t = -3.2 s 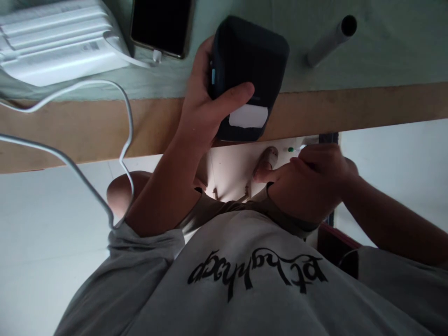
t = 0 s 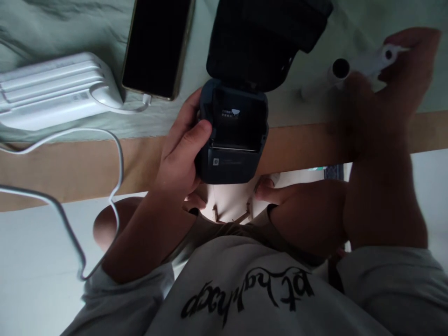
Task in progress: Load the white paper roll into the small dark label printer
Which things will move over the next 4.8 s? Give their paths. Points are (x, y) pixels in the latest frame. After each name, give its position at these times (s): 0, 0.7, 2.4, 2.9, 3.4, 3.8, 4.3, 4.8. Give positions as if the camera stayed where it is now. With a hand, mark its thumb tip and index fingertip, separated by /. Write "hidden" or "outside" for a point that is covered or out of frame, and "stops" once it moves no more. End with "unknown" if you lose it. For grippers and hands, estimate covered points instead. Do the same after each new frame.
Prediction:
white paper roll with wide dark core: (325, 80) (315, 86) (235, 135) (241, 158) hidden hidden hidden (238, 126)
right hand: (351, 87)/(383, 46) (309, 110)/(317, 59) (246, 168)/(251, 154) (322, 115)/(336, 28) (249, 152)/(247, 89) (253, 147)/(253, 83) (251, 165)/(251, 87) (306, 87)/(326, 99)

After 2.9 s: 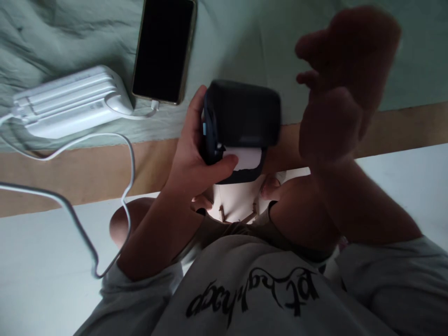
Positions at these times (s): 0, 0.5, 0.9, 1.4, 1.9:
white paper roll with wide dark core: (245, 157) hidden hidden hidden (240, 125)
right hand: (323, 109)/(332, 24) (252, 150)/(247, 89) (256, 145)/(254, 83) (255, 163)/(251, 87) (306, 83)/(327, 93)

